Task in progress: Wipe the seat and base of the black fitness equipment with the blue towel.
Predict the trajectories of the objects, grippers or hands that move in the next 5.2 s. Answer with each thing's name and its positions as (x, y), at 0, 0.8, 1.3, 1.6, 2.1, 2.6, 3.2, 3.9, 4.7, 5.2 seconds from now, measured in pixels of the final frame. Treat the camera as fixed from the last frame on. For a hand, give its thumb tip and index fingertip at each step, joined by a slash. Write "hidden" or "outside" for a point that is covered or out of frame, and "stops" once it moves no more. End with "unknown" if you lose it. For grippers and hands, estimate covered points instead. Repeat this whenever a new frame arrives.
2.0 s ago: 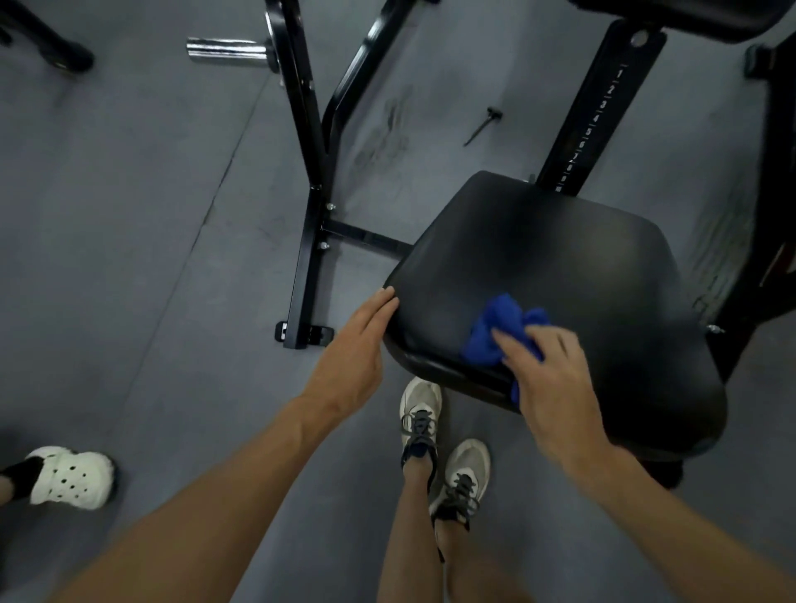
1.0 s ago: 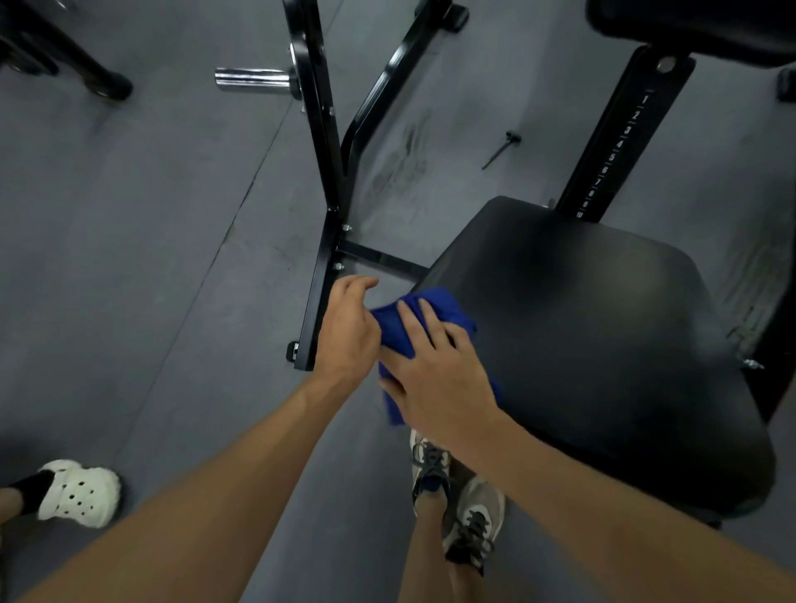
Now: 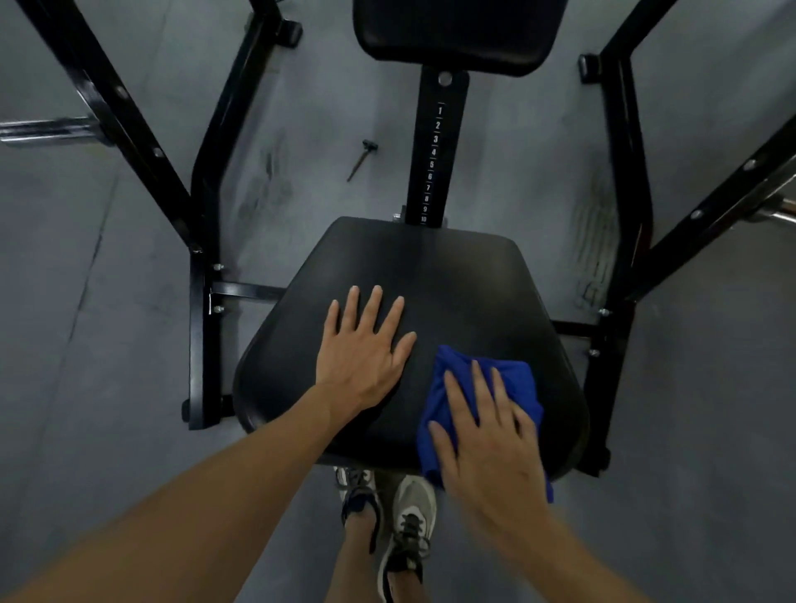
blue towel: (483, 398) (405, 362) (539, 430) (433, 446) (444, 472) outside outside outside outside (174, 552)
left hand: (409, 333)/(398, 294) (313, 364)/(304, 328) (352, 447)/(333, 388) (295, 471)/(317, 407) (190, 569)/(215, 498) outside/(225, 565) outside outside outside (86, 577)/(102, 559)
right hand: (434, 427)/(451, 378) (342, 389)/(355, 345) (534, 490)/(509, 437) (433, 500)/(403, 456) (452, 545)/(437, 511) outside outside outside outside/(199, 588) (232, 500)/(244, 502)

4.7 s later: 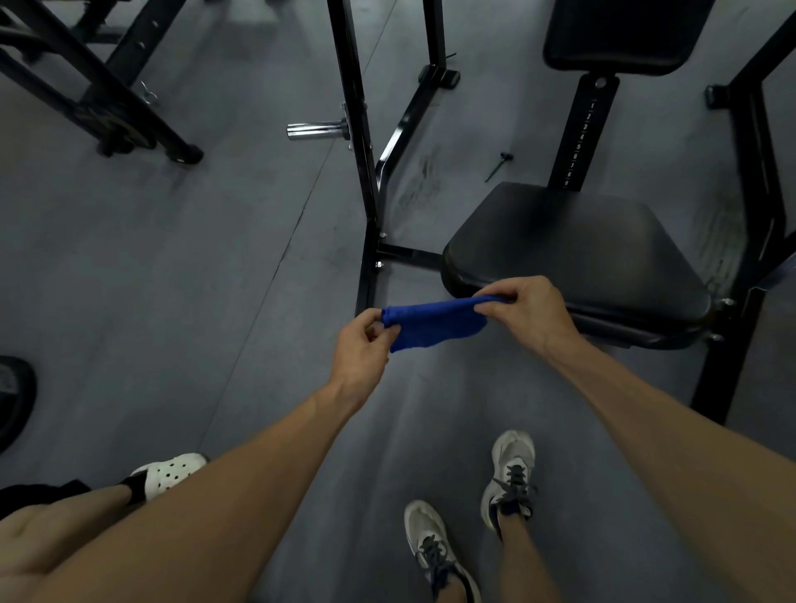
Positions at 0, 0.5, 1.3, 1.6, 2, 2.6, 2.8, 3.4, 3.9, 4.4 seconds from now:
blue towel: (435, 322) (446, 294) (424, 282) (375, 306) (357, 342) (356, 324) (355, 319) (365, 265) (369, 246) (401, 256)
left hand: (393, 326)/(400, 319) (403, 296)/(405, 296) (409, 285)/(395, 284) (361, 318)/(354, 309) (338, 339)/(336, 344) (342, 333)/(349, 322) (342, 337)/(348, 325) (335, 267)/(342, 261) (351, 260)/(356, 253) (375, 260)/(376, 242)
right hand: (479, 306)/(473, 295) (487, 263)/(487, 274) (423, 261)/(427, 251) (388, 297)/(389, 287) (370, 330)/(379, 335) (362, 323)/(369, 317) (350, 326)/(365, 321) (357, 280)/(366, 256) (361, 258)/(364, 244) (410, 264)/(397, 246)

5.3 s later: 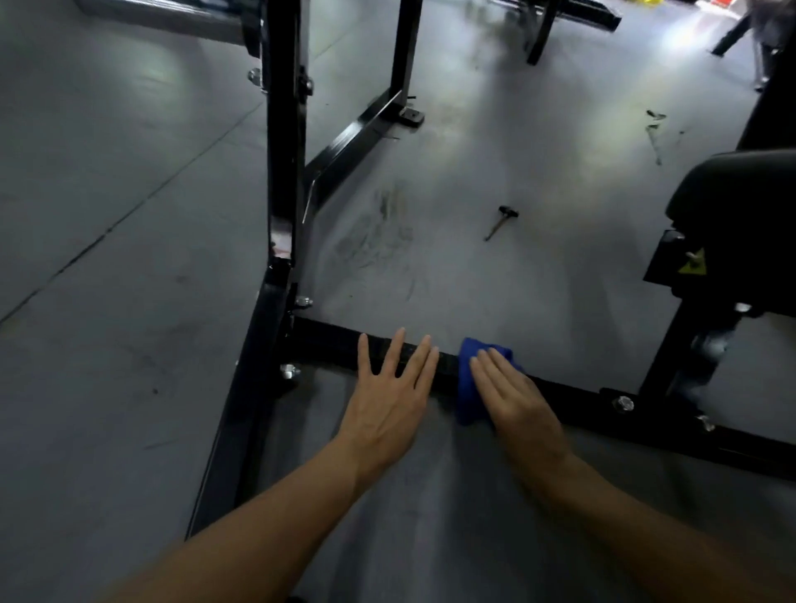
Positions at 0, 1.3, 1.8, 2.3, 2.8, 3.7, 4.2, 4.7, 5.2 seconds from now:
blue towel: (479, 375) (600, 427) (653, 444) (645, 412) (795, 472) (751, 451) (746, 440) outside outside
left hand: (418, 397)/(433, 339) (562, 468)/(543, 387) (603, 487)/(587, 407) (609, 485)/(585, 406) (627, 496)/(607, 422) (746, 536)/(741, 459) (772, 551)/(767, 466) outside outside
right hand: (504, 408)/(482, 364) (649, 480)/(621, 438) (686, 482)/(670, 452) (654, 456)/(647, 420) outside (774, 461)/(760, 426) (746, 471)/(734, 425) outside outside

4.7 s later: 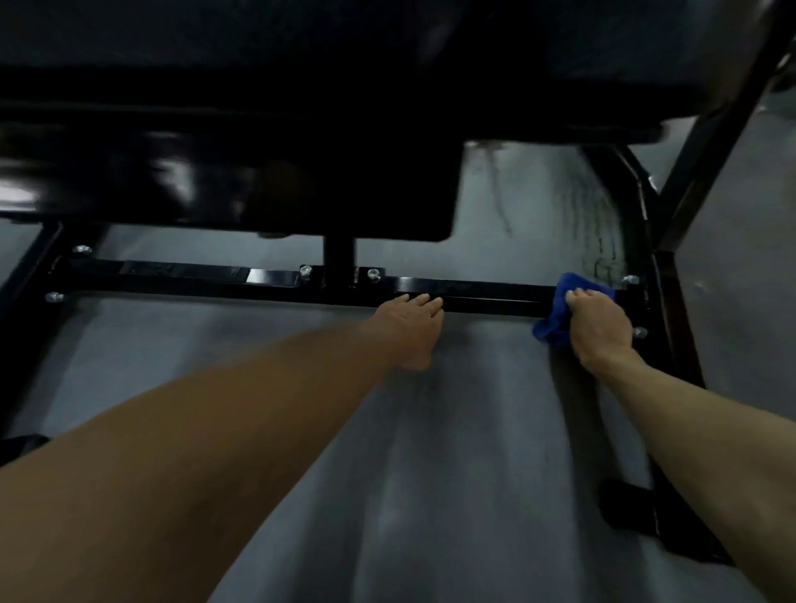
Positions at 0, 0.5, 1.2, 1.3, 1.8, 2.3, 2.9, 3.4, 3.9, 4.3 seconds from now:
blue towel: (570, 307) (552, 300) (665, 313) (669, 309) (657, 288) (661, 324) (710, 405) (700, 500) outside hidden
left hand: (425, 349)/(443, 302) (505, 343)/(521, 297) (601, 341)/(617, 298) (609, 339)/(624, 299) (607, 347)/(623, 300) (601, 348)/(623, 303) (644, 414)/(693, 372) (612, 428)/(677, 398) outside outside
right hand: (582, 315)/(575, 309) (558, 302)/(559, 274) (694, 349)/(698, 319) (672, 338)/(689, 298) (638, 306)/(682, 271) (648, 346)/(683, 299) (655, 433)/(709, 385) (680, 571)/(731, 524) outside unknown

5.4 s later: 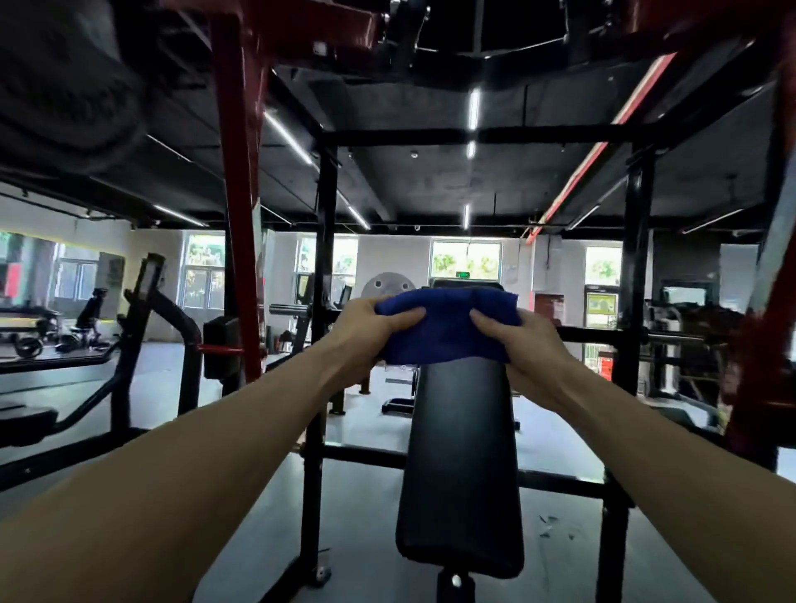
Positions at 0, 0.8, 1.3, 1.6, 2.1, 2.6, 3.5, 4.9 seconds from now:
blue towel: (446, 324) outside outside outside hidden hidden outside hidden
left hand: (420, 317)/(417, 312) outside outside outside outside unknown
right hand: (468, 318)/(468, 310) outside outside outside unknown

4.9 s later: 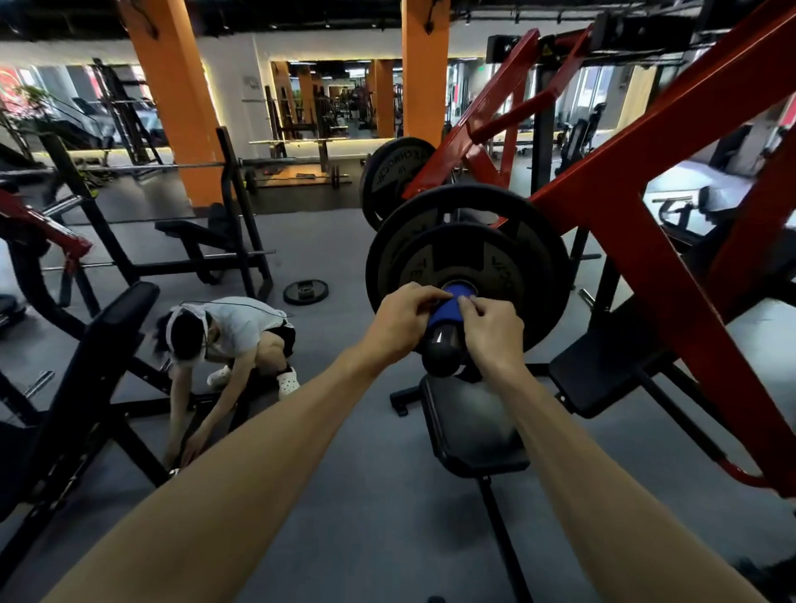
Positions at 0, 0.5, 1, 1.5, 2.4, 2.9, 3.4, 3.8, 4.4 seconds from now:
blue towel: (450, 308) (453, 307) (458, 327) (458, 292) (460, 294) (458, 344) (456, 290) (475, 363) (686, 338)
left hand: (430, 311)/(447, 299) (452, 301)/(448, 324) (446, 323)/(439, 343) (452, 289)/(439, 312) (453, 291)/(446, 310) (459, 325)/(443, 338) (479, 327)/(476, 290) (468, 378)/(474, 380) (640, 342)/(652, 310)
right hand: (466, 294)/(459, 321) (460, 295)/(453, 316) (462, 321)/(468, 354) (465, 283)/(459, 299) (467, 288)/(458, 293) (462, 324)/(457, 346) (480, 311)/(454, 309) (471, 369)/(467, 369) (705, 313)/(684, 322)

